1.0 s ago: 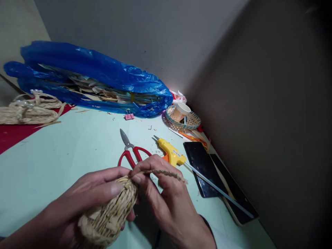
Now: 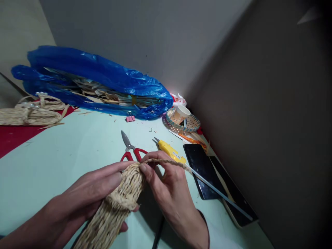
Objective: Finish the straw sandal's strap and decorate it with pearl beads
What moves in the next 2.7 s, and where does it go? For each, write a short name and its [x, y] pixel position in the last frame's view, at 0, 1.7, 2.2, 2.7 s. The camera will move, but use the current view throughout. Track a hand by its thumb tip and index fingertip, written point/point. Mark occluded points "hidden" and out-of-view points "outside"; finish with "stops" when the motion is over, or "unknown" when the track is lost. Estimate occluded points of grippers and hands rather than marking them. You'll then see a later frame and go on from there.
woven straw sandal without beads: [114, 209] [89, 174] stops
left hand: [124, 175]/[133, 165] [98, 160]/[89, 134] [79, 135]/[84, 125] [99, 119]/[100, 116]
right hand: [144, 164]/[140, 166] [169, 170]/[167, 193] [127, 215]/[144, 231] [165, 178]/[165, 188]

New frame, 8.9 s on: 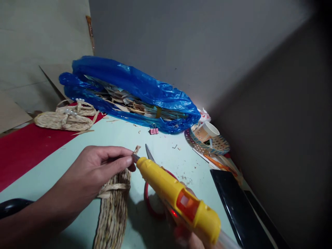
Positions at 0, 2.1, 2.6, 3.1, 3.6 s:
woven straw sandal without beads: [114, 209] [135, 236] outside outside outside
left hand: [136, 158]/[138, 163] [131, 201]/[137, 195] [158, 213]/[171, 221] [160, 225]/[185, 226] [162, 229]/[180, 220]

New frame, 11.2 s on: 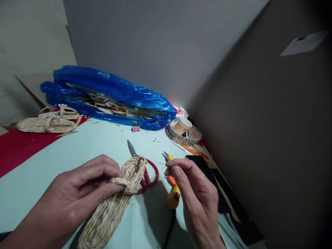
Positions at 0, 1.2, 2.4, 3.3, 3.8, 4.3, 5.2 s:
woven straw sandal without beads: [113, 205] [119, 212] [120, 211] [127, 200] [130, 195] [130, 192] [129, 202]
left hand: [120, 181]/[120, 185] [130, 212]/[130, 207] [131, 200]/[130, 204] [126, 196]/[140, 200] [133, 202]/[134, 207] [131, 198]/[129, 203] [128, 184]/[131, 192]
right hand: [175, 167]/[167, 170] [143, 202]/[134, 192] [165, 169]/[158, 180] [136, 196]/[140, 202] [134, 200]/[139, 203] [133, 200]/[136, 201] [147, 175]/[147, 186]

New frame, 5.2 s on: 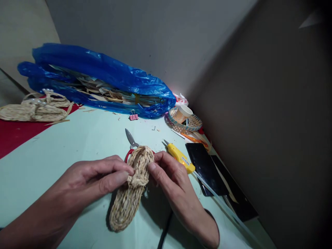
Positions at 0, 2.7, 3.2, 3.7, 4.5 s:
woven straw sandal without beads: [131, 190] [127, 195] [140, 180] [146, 161] [147, 165]
left hand: [128, 172]/[132, 179] [109, 141]/[97, 140] unknown
right hand: [148, 162]/[149, 173] [146, 179]/[144, 186] [159, 163]/[154, 168] [168, 162]/[162, 166] [170, 158]/[164, 161]

